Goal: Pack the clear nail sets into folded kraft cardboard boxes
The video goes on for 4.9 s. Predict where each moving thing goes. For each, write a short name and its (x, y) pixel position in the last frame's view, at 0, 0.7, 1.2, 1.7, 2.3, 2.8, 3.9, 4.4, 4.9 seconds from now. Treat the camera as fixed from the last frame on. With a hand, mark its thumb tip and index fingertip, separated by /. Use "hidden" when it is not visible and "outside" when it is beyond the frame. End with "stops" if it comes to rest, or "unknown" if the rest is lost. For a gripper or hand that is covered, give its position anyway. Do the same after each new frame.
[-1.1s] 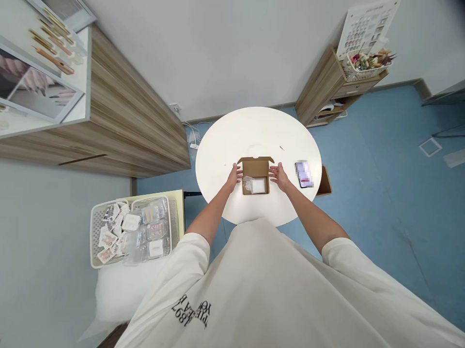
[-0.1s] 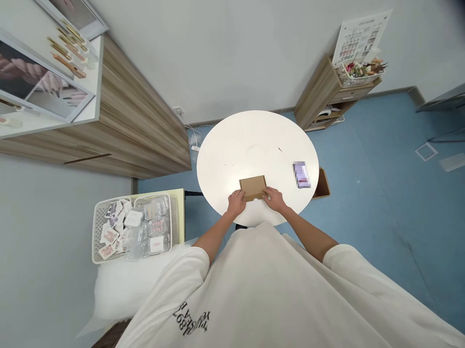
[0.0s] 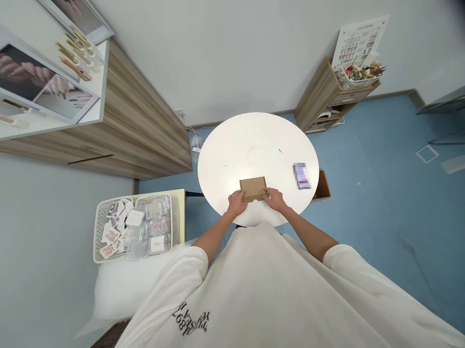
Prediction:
small kraft cardboard box: (254, 189) (254, 182) (254, 183) (255, 182) (254, 182) (254, 185) (258, 193) (307, 197) (357, 195)
left hand: (245, 201)/(246, 191) (242, 185)/(241, 179) (242, 185)/(244, 180) (242, 184)/(244, 181) (244, 195)/(243, 179) (242, 192)/(243, 182) (252, 203)/(247, 196) (300, 209)/(296, 199) (343, 208)/(341, 196)
right hand: (266, 196)/(263, 189) (268, 183)/(266, 177) (268, 183)/(264, 176) (268, 183)/(263, 176) (263, 192)/(266, 177) (263, 188)/(265, 179) (270, 199)/(270, 194) (321, 205)/(318, 199) unknown

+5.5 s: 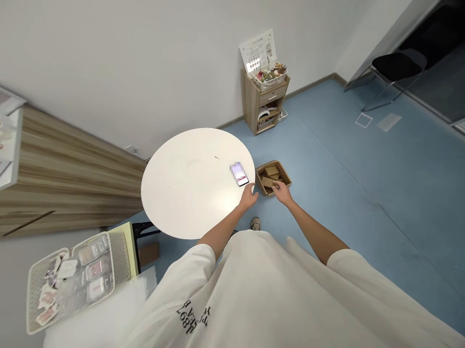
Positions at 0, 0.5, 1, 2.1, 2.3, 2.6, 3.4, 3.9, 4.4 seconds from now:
clear plastic nail case: hidden hidden hidden (81, 264) (81, 263) (81, 263) (86, 252) (164, 216) (199, 204)
left hand: (258, 193)/(256, 183) (227, 202)/(223, 193) (166, 234)/(160, 225) (79, 277)/(76, 266) (80, 275)/(75, 267) (79, 272)/(73, 268) (86, 258)/(82, 258) (164, 221)/(162, 220) (198, 211)/(196, 208)
right hand: (274, 187)/(272, 182) (238, 191)/(235, 187) (172, 221)/(169, 220) (89, 263)/(81, 257) (88, 264)/(81, 257) (87, 264)/(82, 257) (83, 249)/(78, 243) (171, 215)/(168, 210) (207, 204)/(204, 202)

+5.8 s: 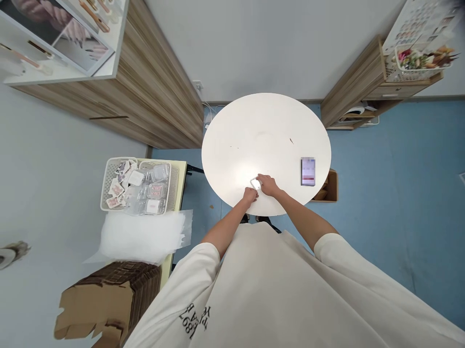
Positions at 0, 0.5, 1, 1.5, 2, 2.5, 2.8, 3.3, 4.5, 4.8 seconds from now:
clear plastic nail case: (256, 184) (260, 176) (261, 176) (261, 176) (261, 174) (261, 173) stops
left hand: (259, 192)/(254, 190) (257, 185)/(254, 179) (258, 185)/(254, 177) (256, 176)/(254, 173) (255, 173)/(256, 172) (255, 171)/(256, 170) (256, 172)/(255, 169) (255, 180)/(251, 171) (253, 185)/(252, 178) (247, 186)/(246, 179)
right hand: (264, 186)/(256, 179) (268, 187)/(265, 180) (268, 183)/(266, 177) (267, 176)/(265, 175) (268, 172)/(264, 175) (267, 170)/(263, 173) (266, 172)/(262, 175) (267, 171)/(263, 168) (267, 184)/(265, 178) (273, 184)/(270, 179)

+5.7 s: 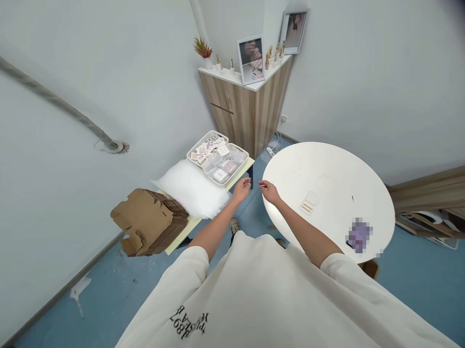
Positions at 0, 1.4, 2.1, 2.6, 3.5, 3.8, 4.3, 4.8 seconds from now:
card of pink press-on nails: hidden (193, 152) (216, 139) (272, 169) (312, 205) stops
left hand: (249, 184)/(252, 179) (205, 151)/(200, 148) (216, 147)/(216, 138) (265, 175)/(275, 165) (302, 211)/(303, 202) (302, 211)/(302, 202) (303, 210)/(303, 202) (306, 199)/(307, 193)
right hand: (262, 186)/(258, 183) (212, 152)/(208, 150) (223, 140)/(224, 144) (275, 172)/(275, 174) (315, 211)/(313, 212) (313, 212)/(313, 211) (314, 212)/(312, 208) unknown

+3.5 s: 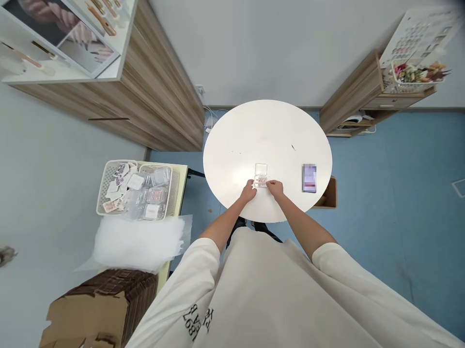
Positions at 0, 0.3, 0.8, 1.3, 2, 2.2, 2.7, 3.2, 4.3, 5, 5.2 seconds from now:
clear plastic nail case: (261, 176) (261, 176) (261, 176) (260, 176) (259, 176) (259, 176) (259, 180) (258, 179) (249, 177) (231, 167) (231, 166)
card of pink press-on nails: (261, 181) (260, 181) (260, 180) (259, 180) (259, 180) (259, 180) (259, 180) (258, 180) (249, 176) (231, 167) (231, 166)
left hand: (256, 191)/(254, 181) (257, 191)/(253, 181) (256, 190)/(254, 180) (254, 177)/(253, 169) (255, 171)/(255, 165) (253, 170)/(255, 167) (253, 181)/(254, 179) (249, 196)/(257, 185) (241, 196)/(248, 181) (223, 188)/(226, 173) (223, 197)/(225, 182)

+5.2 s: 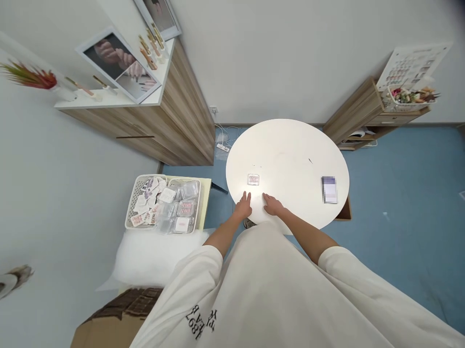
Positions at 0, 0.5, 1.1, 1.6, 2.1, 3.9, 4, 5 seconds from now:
bubble wrap sheet: (151, 257) (151, 257) (151, 257) (151, 257) (157, 256) (256, 212) (258, 212) (267, 186)
left hand: (249, 209)/(250, 194) (255, 238)/(251, 224) (210, 271)/(205, 258) (192, 275)/(192, 261) (192, 273)/(191, 258) (265, 223)/(261, 213) (267, 222)/(263, 211) (279, 212)/(280, 203)
right hand: (266, 207)/(264, 194) (273, 225)/(270, 213) (232, 253)/(229, 243) (208, 266)/(207, 256) (206, 267)/(205, 258) (289, 201)/(287, 200) (291, 200)/(289, 200) (302, 212)/(295, 204)

